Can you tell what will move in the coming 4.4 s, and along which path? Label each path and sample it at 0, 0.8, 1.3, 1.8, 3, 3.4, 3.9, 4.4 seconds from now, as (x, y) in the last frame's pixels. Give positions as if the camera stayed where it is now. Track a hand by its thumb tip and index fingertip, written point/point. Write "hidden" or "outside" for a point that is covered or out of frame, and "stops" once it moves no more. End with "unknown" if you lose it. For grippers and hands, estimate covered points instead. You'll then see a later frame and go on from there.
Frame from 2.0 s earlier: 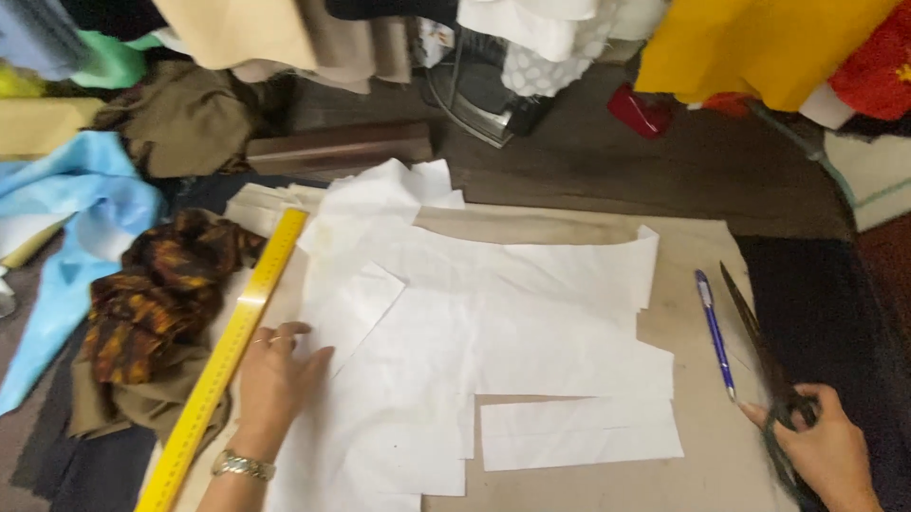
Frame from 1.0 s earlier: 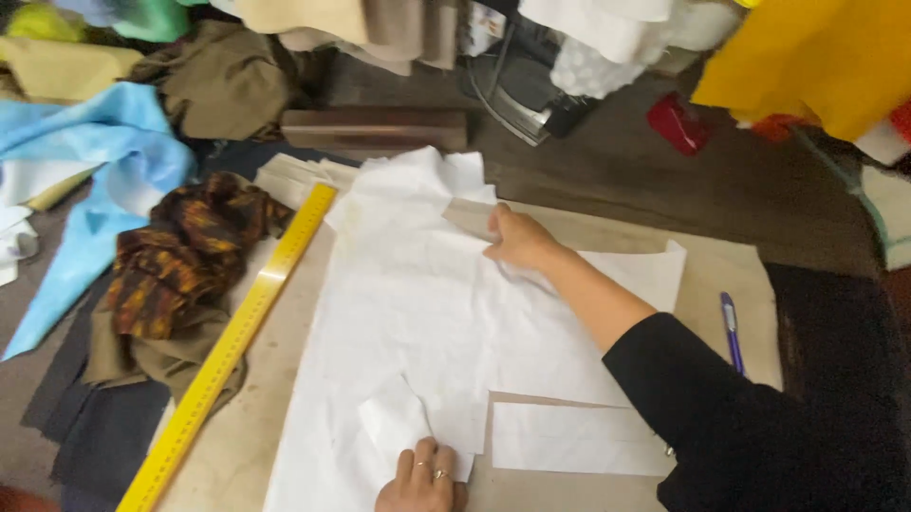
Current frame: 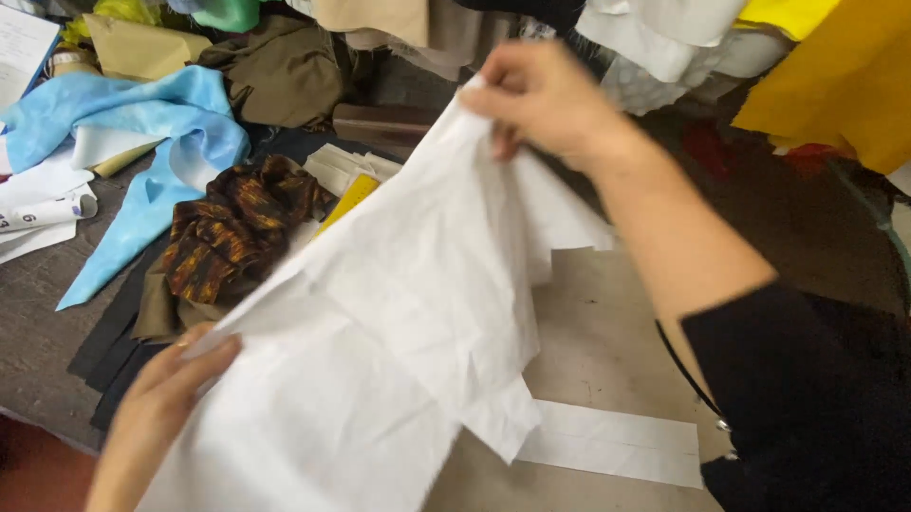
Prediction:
large white fabric piece: (391, 306) (379, 312) (356, 315) (367, 328) (374, 353) (367, 338) (384, 337) (379, 328)
left hand: (229, 354)/(233, 337) (206, 389)/(199, 391) unknown
right hand: (464, 104)/(476, 107) (497, 201)/(508, 189) (470, 218)/(482, 227) (493, 201)/(498, 194) (452, 297)/(446, 284) (411, 363)/(395, 332) (426, 327)/(435, 303) (433, 293)/(428, 308)

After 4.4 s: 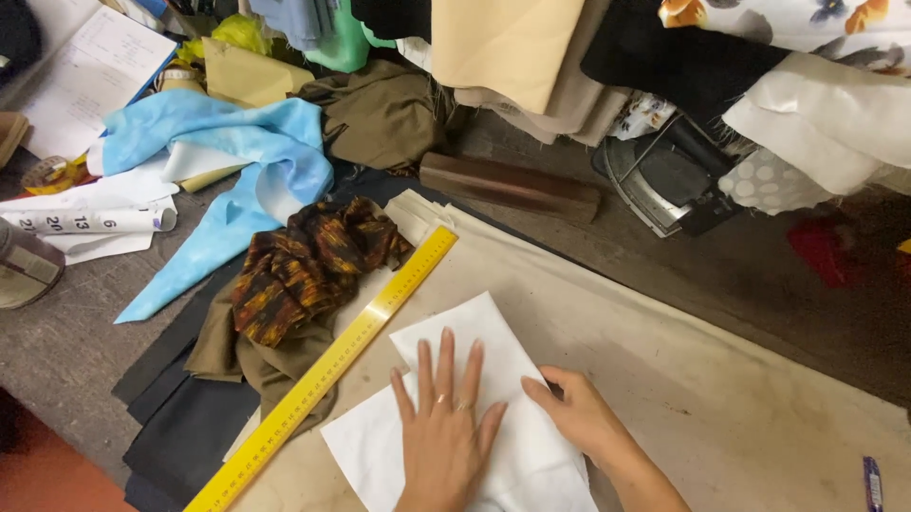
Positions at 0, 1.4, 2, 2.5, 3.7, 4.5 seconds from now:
large white fabric piece: (463, 412) (389, 459) (433, 458) stops
white fabric strip: outside outside outside (661, 510) (661, 510) (599, 425)
left hand: (499, 403)/(471, 348) (477, 452)/(463, 394) (599, 440)/(605, 419) (572, 410)/(558, 397) outside/(647, 499) outside
right hand: (523, 378)/(510, 391) outside outside outside outside outside

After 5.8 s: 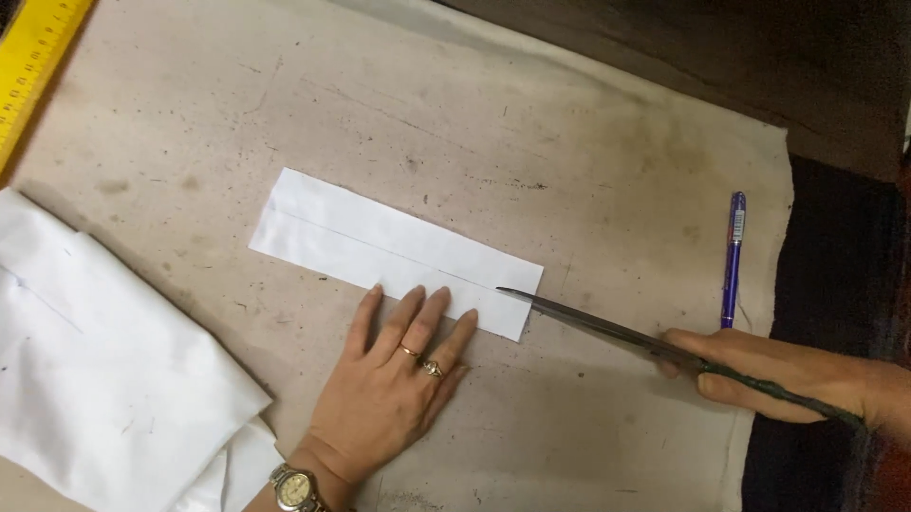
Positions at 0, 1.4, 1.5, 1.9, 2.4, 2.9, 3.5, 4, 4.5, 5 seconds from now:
large dark tailor's scissors: (669, 353) (662, 355) (661, 354) (661, 353) (665, 352) (643, 346) stops
right hand: (705, 385)/(665, 341) (678, 387)/(664, 376) (682, 389)/(653, 344) (673, 387)/(656, 363) (664, 384)/(677, 389) (649, 378)/(647, 380) (645, 372)/(649, 389) (645, 375)/(624, 381) (646, 374)/(621, 370) (643, 375)/(656, 383)

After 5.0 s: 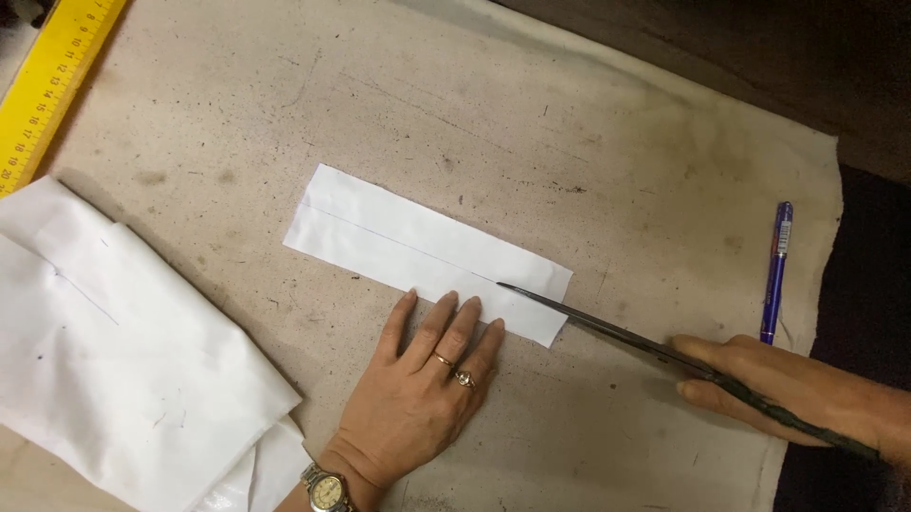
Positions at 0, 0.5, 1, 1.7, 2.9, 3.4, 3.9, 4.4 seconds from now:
large dark tailor's scissors: (680, 360) (679, 359) (661, 352) (653, 343) (632, 336) (632, 335) (605, 322) (602, 323)
left hand: (495, 369)/(501, 325) (494, 368)/(501, 325) (456, 355)/(452, 293) (438, 341)/(441, 297) (436, 339)/(434, 294) (434, 338)/(430, 292) (417, 316)/(400, 264) (414, 316)/(397, 264)
right hand: (676, 390)/(689, 399) (676, 390)/(686, 399) (661, 382)/(669, 394) (648, 374)/(652, 388) (626, 362)/(651, 374) (623, 362)/(645, 375) (601, 350)/(608, 369) (599, 349)/(617, 365)

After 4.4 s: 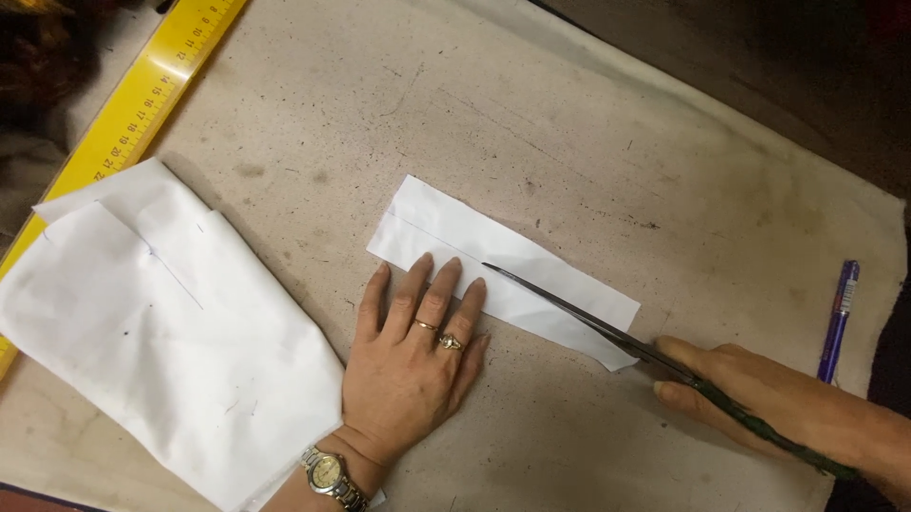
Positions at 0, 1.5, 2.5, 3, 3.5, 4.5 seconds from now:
large dark tailor's scissors: (658, 360) (632, 341) (602, 321) (606, 321) (574, 308) (548, 298)
left hand: (489, 335)/(479, 282) (469, 310)/(448, 266) (460, 297)/(409, 235) (458, 295)/(407, 235) (455, 290)/(408, 243) (452, 287)/(402, 247)
right hand: (654, 386)/(670, 404) (628, 369)/(642, 388) (606, 353)/(635, 373) (611, 353)/(631, 372) (582, 341)/(614, 360) (565, 330)/(600, 346)

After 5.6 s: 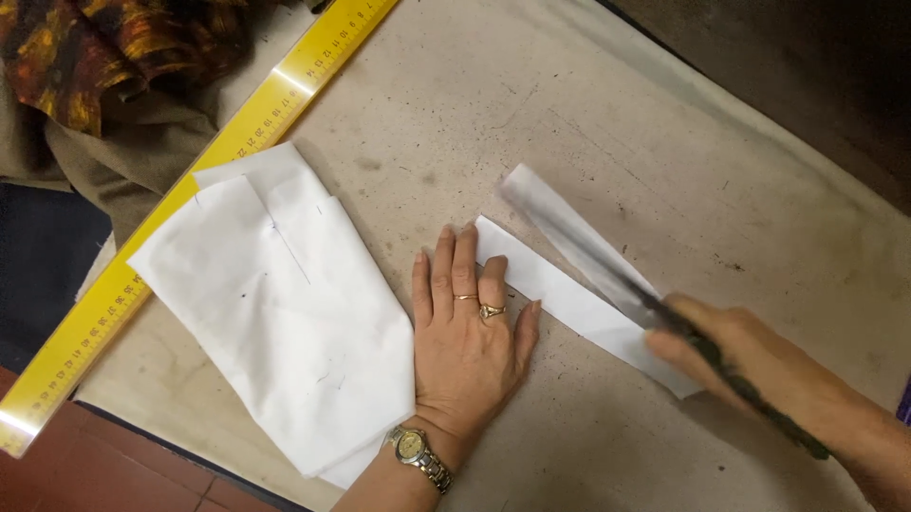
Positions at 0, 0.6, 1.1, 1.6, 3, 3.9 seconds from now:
large dark tailor's scissors: (662, 314) (843, 352) (856, 367) stops
large white fabric piece: (285, 310) (285, 310) (285, 310) (285, 310) (285, 310) (412, 434)
white fabric strip: (581, 310) (588, 312) (586, 313) (581, 307) (576, 228) (556, 224)
narrow white fabric strip: (584, 245) (607, 262) (607, 262) (609, 264) hidden hidden
left hand: (539, 300)/(500, 259) (566, 348)/(584, 332) (579, 385)/(599, 352) (575, 389)/(601, 352) (472, 163)/(438, 110) (404, 461)/(402, 396)
right hand: (649, 339)/(653, 353) (804, 383)/(865, 370) (747, 359)/(764, 335) (697, 329)/(705, 331) (696, 305)/(708, 279) (530, 422)/(494, 372)

